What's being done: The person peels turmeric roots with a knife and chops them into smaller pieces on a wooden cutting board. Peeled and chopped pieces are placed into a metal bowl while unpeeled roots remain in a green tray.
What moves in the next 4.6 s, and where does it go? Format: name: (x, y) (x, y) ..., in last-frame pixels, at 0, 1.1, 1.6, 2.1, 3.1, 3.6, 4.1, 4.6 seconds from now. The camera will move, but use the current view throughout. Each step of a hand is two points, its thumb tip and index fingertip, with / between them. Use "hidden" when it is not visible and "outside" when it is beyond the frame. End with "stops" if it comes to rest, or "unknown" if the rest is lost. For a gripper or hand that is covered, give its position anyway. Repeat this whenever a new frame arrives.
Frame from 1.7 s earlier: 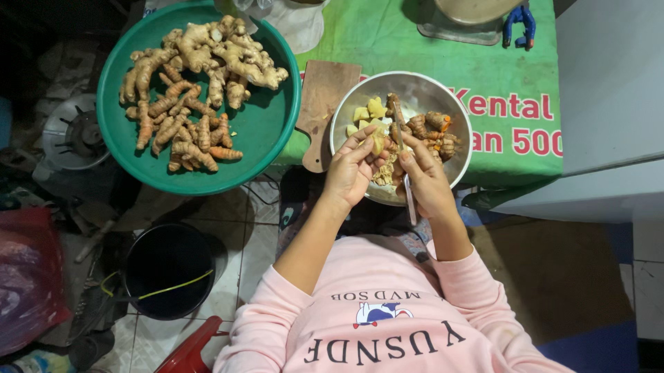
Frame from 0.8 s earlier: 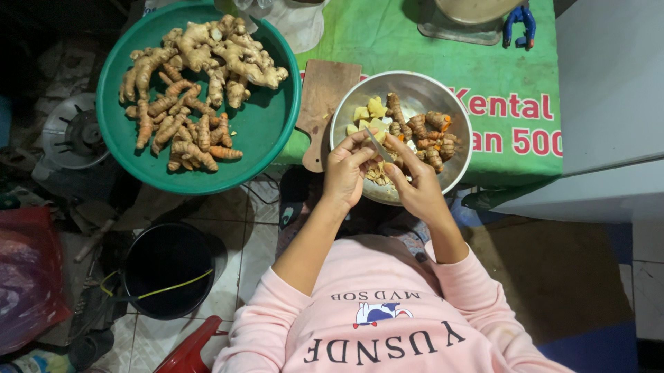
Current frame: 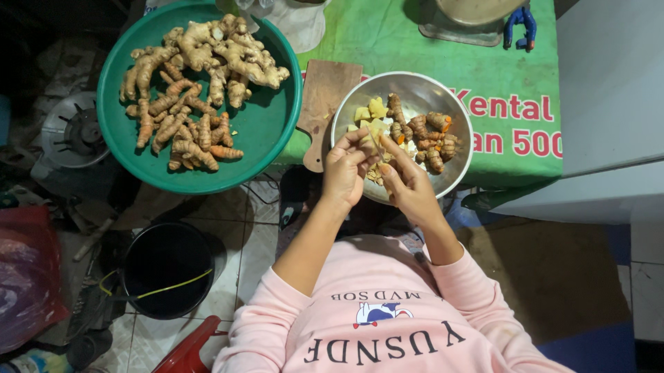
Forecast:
small kitchen knife: (382, 151) (380, 152) (379, 146) (377, 148) (402, 167) (403, 158) (383, 158) (381, 158)
right hand: (382, 168)/(384, 137) (382, 171)/(383, 139) (382, 165)/(382, 140) (382, 168)/(380, 144) (412, 155)/(398, 147) (406, 156)/(401, 153) (389, 174)/(389, 143) (385, 175)/(383, 150)

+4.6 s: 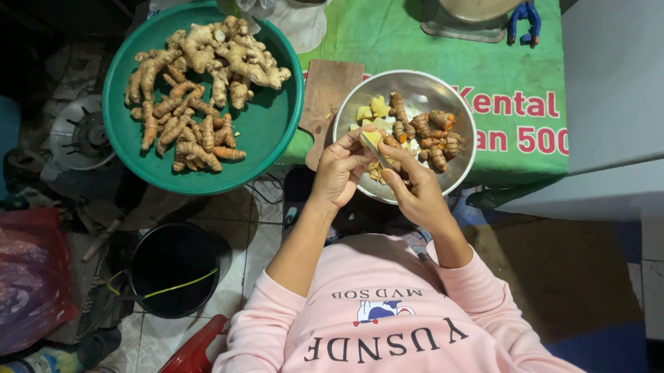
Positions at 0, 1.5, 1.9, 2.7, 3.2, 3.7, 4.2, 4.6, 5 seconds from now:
small kitchen knife: (380, 156) (405, 158) (384, 161) (380, 149) (383, 145) (406, 158) (384, 164) (375, 163) (377, 158)
left hand: (370, 153)/(371, 128) (367, 149)/(376, 135) (368, 153)/(365, 142) (373, 152)/(369, 143) (375, 156)/(364, 150) (359, 139)/(374, 133) (363, 149)/(369, 133) (363, 153)/(369, 129) (367, 152)/(373, 133)
right hand: (384, 173)/(382, 148) (409, 150)/(402, 153) (386, 171)/(387, 142) (380, 163)/(382, 142) (386, 166)/(387, 142) (407, 152)/(399, 159) (386, 173)/(384, 143) (380, 179)/(380, 146) (381, 174)/(383, 151)

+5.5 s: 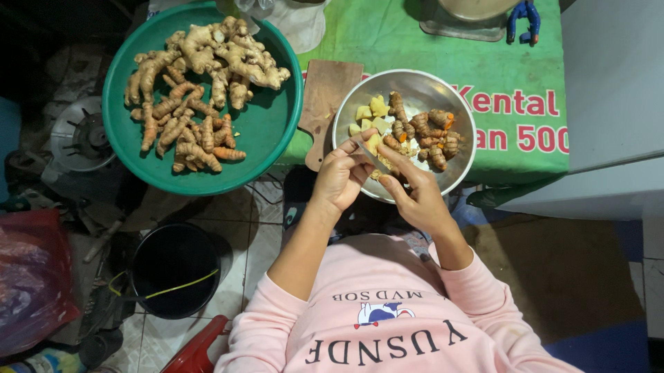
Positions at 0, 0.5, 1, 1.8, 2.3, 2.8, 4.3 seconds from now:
small kitchen knife: (375, 162) (379, 156) (406, 166) (399, 166) (408, 164) (381, 158) (399, 164)
left hand: (366, 153)/(373, 130) (370, 153)/(377, 133) (371, 154)/(377, 134) (373, 156)/(377, 135) (363, 143)/(377, 129) (369, 151)/(375, 132) (376, 149)/(385, 136)
right hand: (383, 179)/(381, 146) (384, 172)/(386, 151) (400, 168)/(394, 142) (391, 169)/(386, 147) (409, 157)/(405, 153) (387, 176)/(388, 145) (402, 162)/(393, 148)

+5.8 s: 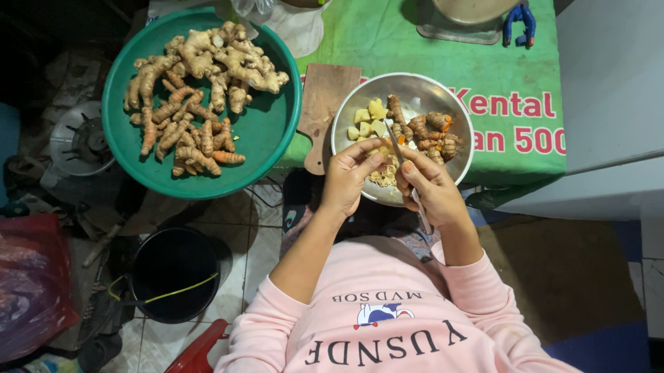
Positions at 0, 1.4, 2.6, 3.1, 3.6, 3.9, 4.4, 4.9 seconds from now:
small kitchen knife: (404, 168) (421, 161) (414, 161) stops
left hand: (380, 156)/(383, 140) (364, 151)/(370, 140) (380, 162)/(381, 156) (378, 161)/(378, 157) (380, 161)/(380, 154) (379, 167)/(379, 150) stops
right hand: (406, 164)/(394, 145) (416, 152)/(396, 147) (397, 161)/(392, 155) (390, 167)/(388, 152) (389, 165)/(385, 155) (387, 167)/(384, 154) (391, 163)/(392, 153) (391, 165)/(390, 155)

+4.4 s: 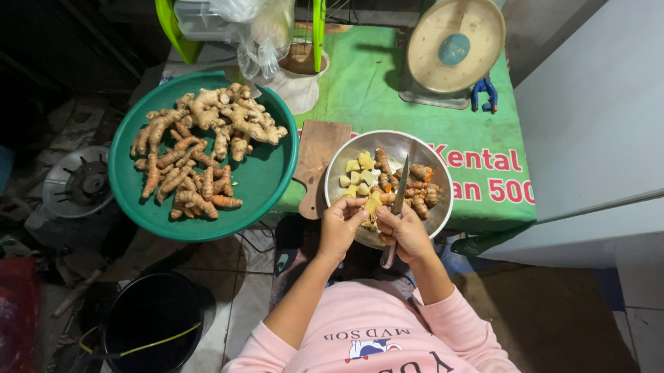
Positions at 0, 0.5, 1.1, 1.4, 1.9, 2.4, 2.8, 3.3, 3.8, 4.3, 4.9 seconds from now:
small kitchen knife: (397, 206) (396, 207) (395, 208) (396, 208) (397, 208) (397, 206) (398, 204) (402, 200) (417, 195) (409, 196) (403, 197)
peeled yellow root piece: (372, 203) (370, 204) (370, 203) (370, 203) (373, 204) (370, 204) (372, 202) (373, 203) (375, 189) stops
left hand: (368, 212)/(367, 203) (367, 212)/(367, 198) (369, 210)/(367, 202) (369, 208)/(364, 205) (369, 208)/(367, 202) (369, 212)/(367, 198) (368, 211)/(369, 197) (364, 201)/(366, 199) (340, 194)/(342, 187) (341, 199)/(346, 189) (346, 199)/(349, 190)
right hand: (379, 209)/(379, 200) (379, 210)/(378, 201) (379, 210)/(377, 204) (377, 212)/(375, 201) (380, 208)/(379, 201) (379, 208)/(378, 205) (381, 206)/(379, 201) (383, 206)/(383, 202) (404, 192)/(399, 184) (391, 201)/(391, 188) (387, 203)/(389, 183)

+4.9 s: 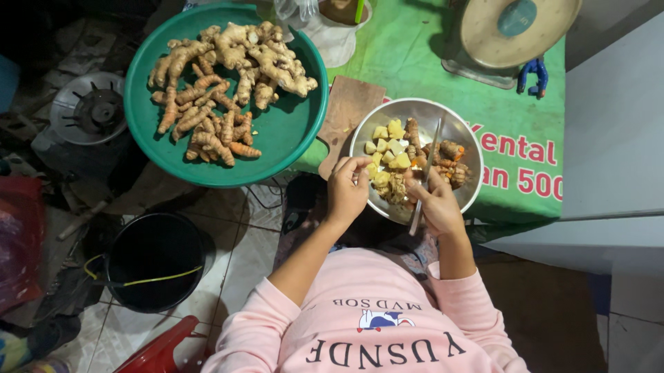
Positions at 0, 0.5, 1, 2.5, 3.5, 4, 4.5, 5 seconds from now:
small kitchen knife: (425, 176) (420, 178) hidden (412, 179) hidden hidden hidden (361, 156)
knobby peeled yellow root piece: (395, 128) (395, 128) (397, 131) (375, 164) (350, 156) (355, 158) (348, 156) (347, 141)
metal bowl: (416, 162) (416, 162) (416, 162) (416, 162) (416, 163) (428, 154) (439, 143) (437, 149)
left hand: (365, 170)/(369, 161) (370, 172)/(373, 162) (373, 176)/(375, 167) (374, 173)/(371, 159) (354, 162)/(346, 150) (357, 165)/(349, 153) (351, 164)/(342, 147) (347, 149)/(344, 134)
right hand: (408, 180)/(411, 160) (408, 180)/(402, 171) (399, 138)/(411, 131) (392, 175)/(393, 161) (373, 216)/(375, 188) (408, 216)/(409, 188) (440, 182)/(447, 152) (368, 183)/(372, 156)

